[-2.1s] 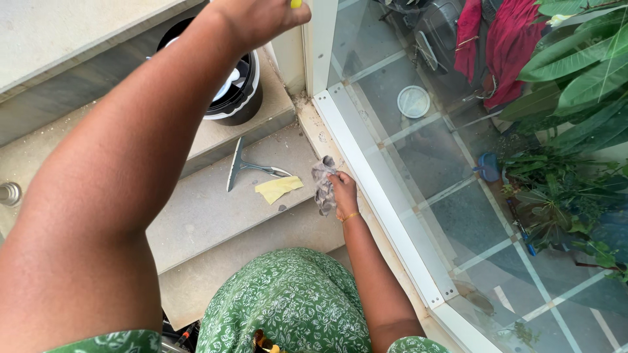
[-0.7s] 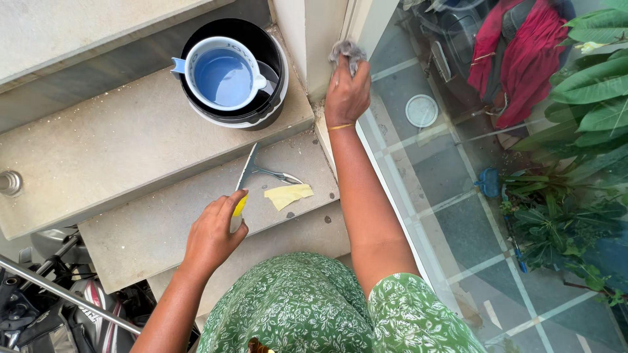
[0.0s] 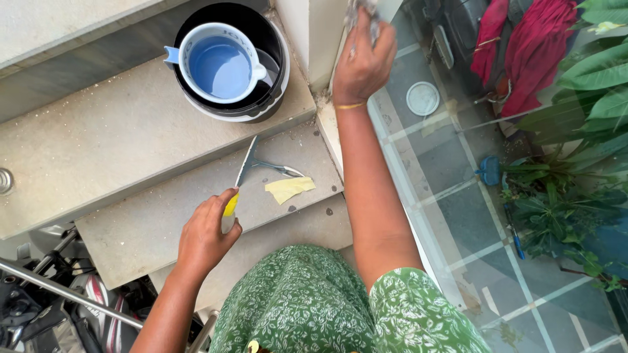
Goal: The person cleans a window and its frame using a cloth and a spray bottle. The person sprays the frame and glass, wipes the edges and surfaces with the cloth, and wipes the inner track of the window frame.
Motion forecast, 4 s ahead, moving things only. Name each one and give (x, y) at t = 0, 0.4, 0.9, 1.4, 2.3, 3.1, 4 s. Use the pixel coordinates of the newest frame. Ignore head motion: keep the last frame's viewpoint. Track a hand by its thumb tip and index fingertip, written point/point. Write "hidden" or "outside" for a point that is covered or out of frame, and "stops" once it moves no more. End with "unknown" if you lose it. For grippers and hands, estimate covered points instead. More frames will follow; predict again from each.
small spray bottle with yellow cap: (229, 212) (227, 213) (226, 211) (228, 218) (237, 225) (287, 248) outside
grey striped cleaning cloth: (361, 17) (359, 22) (362, 20) (346, 44) (337, 98) (395, 234) (424, 299)
left hand: (236, 223)/(234, 190) (235, 223)/(231, 191) (234, 221)/(229, 190) (237, 226)/(230, 195) (245, 233)/(239, 203) (291, 261)/(296, 228) outside/(325, 348)
right hand: (355, 29)/(363, 7) (355, 35)/(362, 15) (360, 32)/(365, 11) (348, 49)/(350, 29) (340, 116)/(337, 104) (400, 257)/(399, 241) (447, 321)/(431, 296)

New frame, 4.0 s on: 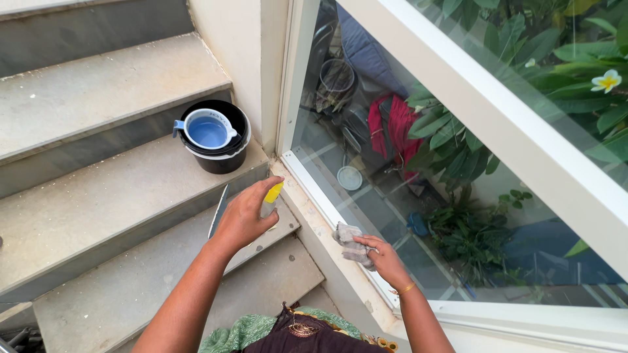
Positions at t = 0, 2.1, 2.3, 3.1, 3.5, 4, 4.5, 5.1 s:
small spray bottle with yellow cap: (270, 199) hidden outside (249, 87) (254, 85) (272, 87) (268, 93) (263, 94)
grey striped cleaning cloth: (353, 244) (358, 223) (357, 218) (377, 27) (351, 23) (321, 17) (324, 8) outside
right hand: (372, 253)/(356, 239) (376, 225)/(360, 211) (372, 215)/(357, 200) outside outside outside outside outside

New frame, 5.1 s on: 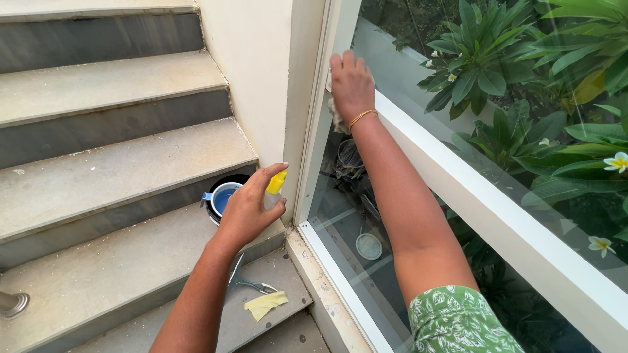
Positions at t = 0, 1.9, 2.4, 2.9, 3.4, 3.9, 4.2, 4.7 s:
small spray bottle with yellow cap: (274, 189) (226, 215) (240, 216) (264, 219) (240, 229) (253, 226) (234, 245) (224, 265)
grey striped cleaning cloth: (337, 106) (306, 88) (315, 74) (311, 100) (327, 76) (323, 105) (330, 89) (336, 116)
left hand: (282, 204)/(286, 166) (238, 228)/(235, 189) (252, 228)/(249, 189) (274, 232)/(274, 191) (255, 241)/(250, 198) (266, 242)/(261, 200) (250, 257)/(245, 214) (240, 275)/(235, 230)
right hand: (339, 77)/(335, 67) (301, 99)/(302, 94) (339, 55)/(338, 47) (316, 78)/(314, 68) (340, 57)/(346, 45) (326, 77)/(329, 59) (342, 63)/(348, 56) (347, 76)/(349, 72)

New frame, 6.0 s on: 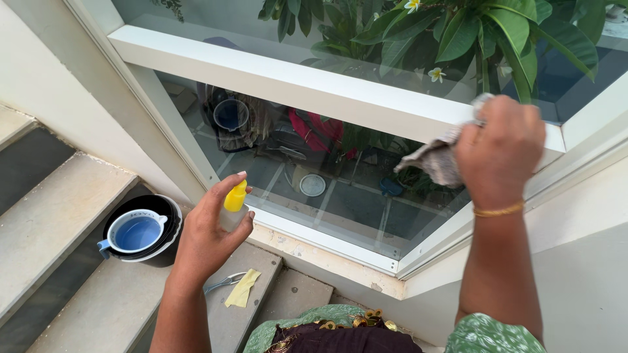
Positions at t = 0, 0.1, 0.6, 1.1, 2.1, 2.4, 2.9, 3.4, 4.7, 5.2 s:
small spray bottle with yellow cap: (234, 205) (235, 205) (238, 201) (232, 193) (245, 175) (269, 167) (318, 157) (352, 154) (278, 185) (304, 201)
grey striped cleaning cloth: (442, 155) (480, 167) (482, 168) (367, 142) (364, 154) (420, 148) (495, 146) (495, 149) (407, 171) (514, 184)
left hand: (252, 216)/(241, 174) (254, 215)/(243, 173) (257, 213)/(248, 169) (251, 206)/(241, 160) (262, 188)/(255, 144) (285, 182)/(282, 138) (329, 175)/(337, 131) (359, 171)/(373, 128) (293, 199)/(293, 155) (317, 216)/(323, 173)
right hand: (478, 131)/(482, 126) (518, 150)/(519, 145) (532, 152)/(525, 145) (380, 101)/(382, 89) (378, 144)/(378, 137) (442, 144)/(444, 135) (534, 137)/(533, 127) (537, 133)/(530, 123) (434, 165)/(433, 156) (533, 194)/(535, 180)

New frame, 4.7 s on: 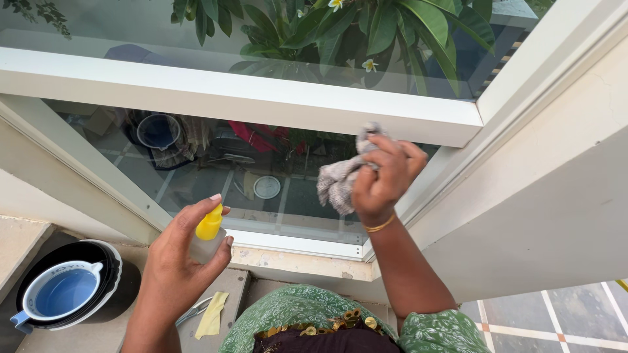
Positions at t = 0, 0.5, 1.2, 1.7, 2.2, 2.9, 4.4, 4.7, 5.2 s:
small spray bottle with yellow cap: (207, 232) (241, 244) (267, 300) (269, 250) (293, 195) (308, 181) (326, 190) (338, 191) (355, 191)
grey striped cleaning cloth: (345, 176) (447, 162) (440, 221) (435, 178) (426, 163) (465, 117) (414, 198) (458, 173) (408, 210)
left hand: (230, 240)/(215, 195) (260, 253)/(253, 207) (286, 307)/(278, 262) (288, 261)/(284, 214) (304, 210)/(308, 162) (320, 195)/(330, 148) (336, 207)/(348, 161) (348, 209)/(361, 163) (363, 207)/(378, 162)
right hand: (370, 165)/(366, 157) (465, 168)/(464, 155) (458, 214)/(463, 203) (456, 170)/(463, 158) (443, 164)/(449, 153) (486, 116)/(482, 107) (420, 197)/(422, 190) (464, 179)/(469, 165) (415, 220)/(426, 199)

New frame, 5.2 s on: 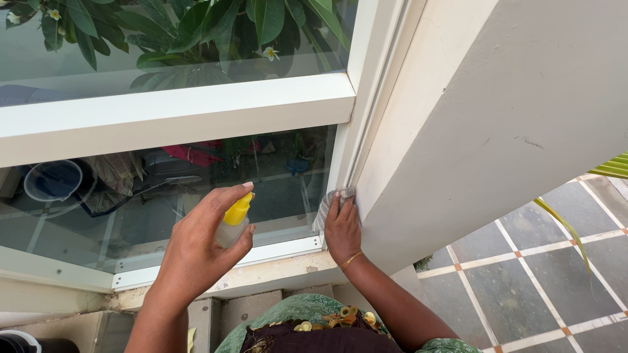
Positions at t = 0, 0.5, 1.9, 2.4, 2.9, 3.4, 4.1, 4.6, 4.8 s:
small spray bottle with yellow cap: (234, 220) (238, 221) (185, 250) (113, 309) outside outside outside outside outside
grey striped cleaning cloth: (330, 207) (330, 209) (335, 167) (314, 140) (279, 126) (218, 118) (6, 211) outside outside
left hand: (252, 231)/(248, 184) (259, 233)/(252, 187) (207, 258)/(193, 212) (145, 310)/(115, 266) outside outside outside outside outside
right hand: (339, 214)/(341, 191) (336, 228)/(331, 204) (350, 184)/(335, 164) (336, 148)/(322, 128) (298, 142)/(281, 122) (243, 134)/(224, 128) outside outside outside

